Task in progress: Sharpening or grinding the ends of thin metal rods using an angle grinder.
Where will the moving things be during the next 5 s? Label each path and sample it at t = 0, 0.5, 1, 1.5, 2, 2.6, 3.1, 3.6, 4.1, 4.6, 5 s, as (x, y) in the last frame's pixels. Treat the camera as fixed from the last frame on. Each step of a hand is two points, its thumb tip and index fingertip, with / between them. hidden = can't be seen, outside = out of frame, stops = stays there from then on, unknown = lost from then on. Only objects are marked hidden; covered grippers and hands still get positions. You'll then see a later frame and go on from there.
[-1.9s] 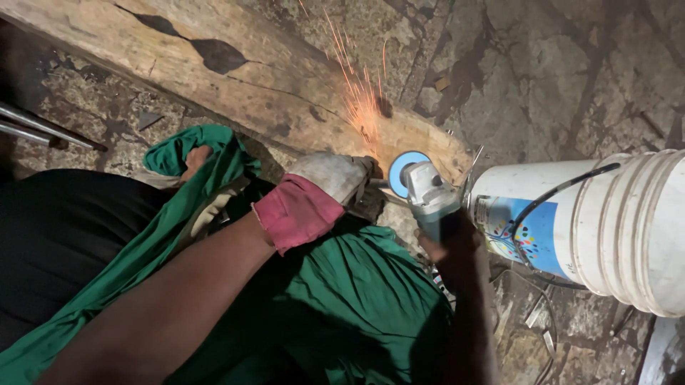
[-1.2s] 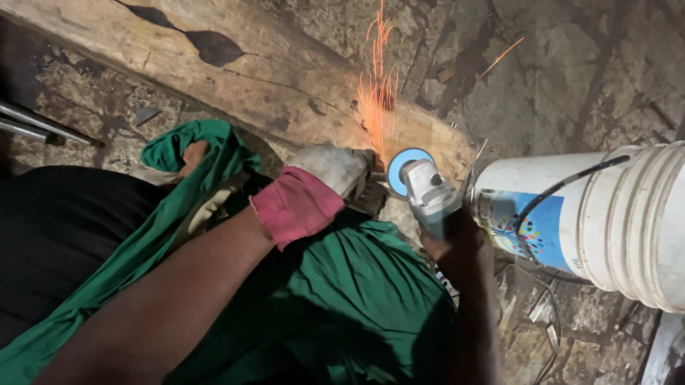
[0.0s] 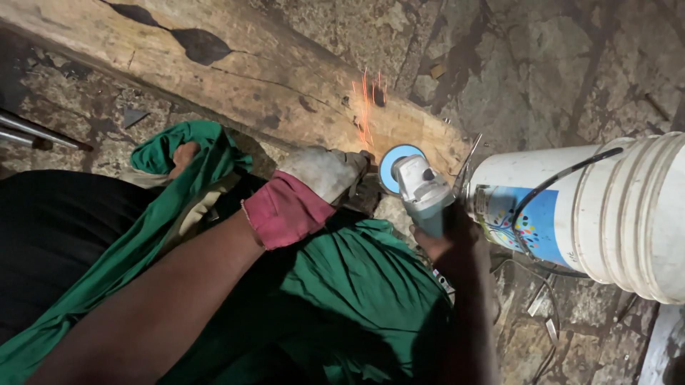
angle grinder with blue disc: (424, 192) (447, 195) (446, 193) (436, 191) (453, 198) (429, 194) (451, 195) (446, 197) (431, 194) (426, 199) (450, 202)
thin metal rod: (372, 175) (381, 177) (380, 178) (377, 179) (381, 182) (376, 177) (386, 180) (387, 181) (379, 179) (376, 176) (387, 181)
right hand: (415, 229)/(438, 195) (433, 226)/(460, 203) (430, 228)/(455, 202) (420, 231)/(443, 199) (435, 230)/(461, 208) (418, 234)/(439, 200) (436, 231)/(460, 206) (435, 237)/(458, 203) (422, 231)/(444, 199) (420, 239)/(454, 201) (438, 236)/(458, 209)

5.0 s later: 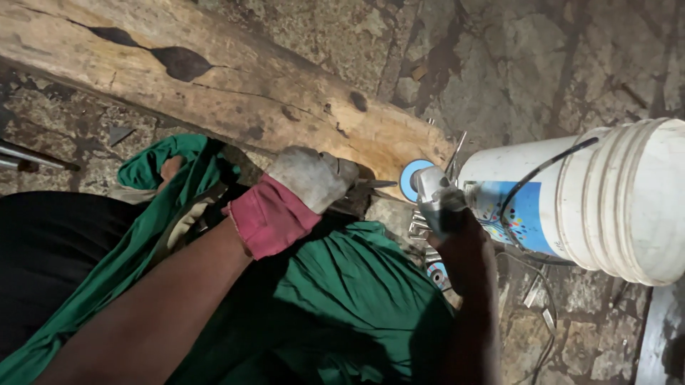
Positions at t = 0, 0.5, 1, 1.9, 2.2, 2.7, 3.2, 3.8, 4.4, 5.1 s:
angle grinder with blue disc: (438, 200) (436, 198) (418, 196) (434, 197) (441, 199) (429, 197) (423, 196) (438, 197) (411, 193) (440, 194)
left hand: (338, 180)/(337, 170) (340, 181)/(334, 174) (342, 182)/(338, 174) (344, 184)/(338, 177) (343, 182)/(336, 176) (345, 186)/(336, 177) (350, 187)/(343, 175) (344, 187)/(339, 176) (349, 193)/(343, 181) (350, 189)/(344, 178)
right hand: (429, 234)/(447, 206) (423, 235)/(444, 202) (412, 233)/(435, 200) (423, 235)/(444, 202) (433, 235)/(454, 211) (421, 235)/(442, 205) (418, 235)/(439, 199) (430, 234)/(453, 204) (406, 238)/(442, 200) (430, 231)/(447, 197)

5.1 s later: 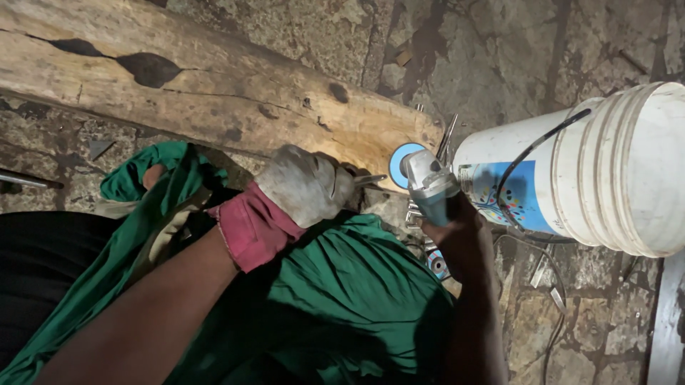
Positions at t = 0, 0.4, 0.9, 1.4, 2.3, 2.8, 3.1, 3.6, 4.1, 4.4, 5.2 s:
angle grinder with blue disc: (430, 184) (416, 186) (416, 184) (411, 184) (428, 179) (430, 182) (433, 184) (433, 183) (432, 186) (431, 186) (396, 197)
thin metal rod: (367, 180) (363, 183) (363, 181) (363, 183) (350, 176) (354, 179) (347, 179) (344, 181) (349, 184) (352, 185) (342, 187)
left hand: (334, 186)/(327, 176) (334, 195)/(328, 181) (336, 189)/(329, 176) (339, 192)/(332, 180) (302, 183)/(309, 161) (310, 187)/(307, 185) (311, 186)/(307, 187) (299, 191)/(297, 186) (316, 185)/(321, 180) (314, 183)/(305, 175) (314, 181)/(307, 171)
right hand: (422, 223)/(438, 187) (413, 225)/(437, 185) (411, 225)/(434, 192) (408, 225)/(438, 186) (422, 218)/(456, 186) (421, 220)/(457, 189) (421, 222)/(456, 191) (422, 222)/(452, 188) (423, 225)/(449, 193) (423, 225)/(448, 195) (396, 236)/(418, 198)

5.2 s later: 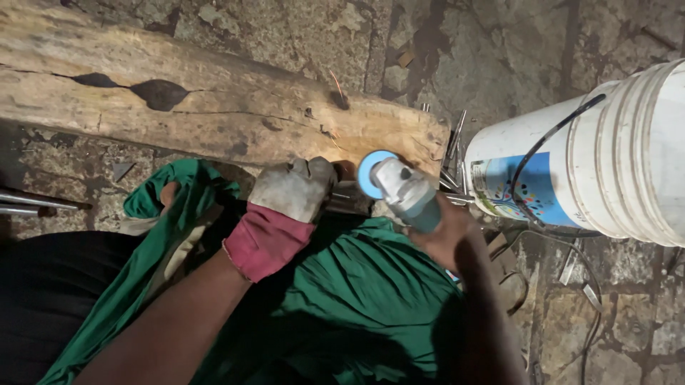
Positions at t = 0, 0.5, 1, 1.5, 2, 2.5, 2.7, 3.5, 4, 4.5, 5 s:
angle grinder with blue disc: (405, 192) (435, 179) (440, 173) (409, 180) (432, 174) (424, 173) (405, 182) (453, 184) (430, 170) (426, 173) (434, 179)
thin metal rod: (347, 186) (357, 182) (359, 180) (344, 186) (356, 179) (358, 179) (352, 183) (358, 179) (355, 173) (347, 172) (357, 178)
left hand: (318, 182)/(311, 173) (326, 191)/(321, 182) (321, 205)/(318, 203) (312, 220)/(314, 196) (296, 253)/(311, 226) (321, 241)/(333, 219) (324, 238)/(335, 217) (328, 215)/(332, 194) (317, 183)/(317, 178) (320, 180)/(321, 178) (324, 197)/(326, 184)
right hand: (406, 232)/(428, 192) (431, 215)/(459, 181) (431, 215)/(459, 181) (408, 220)/(434, 183) (422, 210)/(457, 175) (420, 211)/(445, 171) (407, 223)/(427, 182) (441, 221)/(463, 188) (421, 209)/(439, 176) (426, 208)/(440, 186) (427, 213)/(446, 184)

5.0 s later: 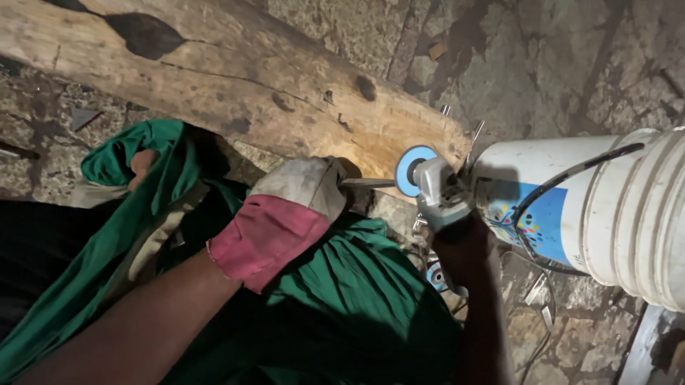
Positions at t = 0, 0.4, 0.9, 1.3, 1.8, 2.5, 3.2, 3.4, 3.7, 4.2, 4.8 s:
angle grinder with blue disc: (441, 195) (442, 193) (440, 187) (442, 184) (436, 193) (441, 186) (444, 195) (455, 195) (449, 181) (445, 179) (433, 189)
left hand: (324, 196)/(329, 182) (326, 199)/(336, 187) (310, 229)/(318, 209) unknown
right hand: (428, 230)/(453, 201) (432, 229)/(455, 205) (429, 226)/(452, 197) (430, 221)/(452, 189) (428, 229)/(446, 201) (432, 223)/(458, 181) (439, 230)/(459, 203) (439, 233)/(466, 199) (432, 221)/(462, 182) (428, 221)/(460, 175) (423, 228)/(453, 192)

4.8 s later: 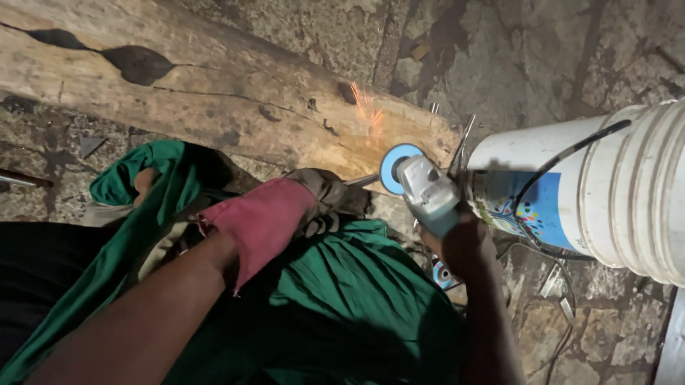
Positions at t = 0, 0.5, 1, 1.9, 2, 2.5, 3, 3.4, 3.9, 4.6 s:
angle grinder with blue disc: (428, 191) (428, 199) (446, 191) (416, 181) (420, 190) (422, 186) (426, 181) (429, 187) (429, 182) (421, 193)
left hand: (273, 269)/(272, 272) (292, 234)/(289, 238) (295, 221)/(292, 225) (309, 221)/(311, 224) (309, 222)/(312, 224) (308, 240)/(312, 230) (278, 251)/(283, 243) (281, 238)/(288, 228) (298, 238)/(311, 221) (265, 269)/(298, 224)
right hand: (422, 229)/(448, 193) (425, 231)/(449, 200) (430, 224)/(461, 184) (408, 221)/(431, 186) (410, 227)/(432, 195) (410, 227)/(436, 193) (413, 220)/(436, 187) (418, 225)/(438, 195) (419, 223)/(455, 181) (415, 229)/(445, 195)

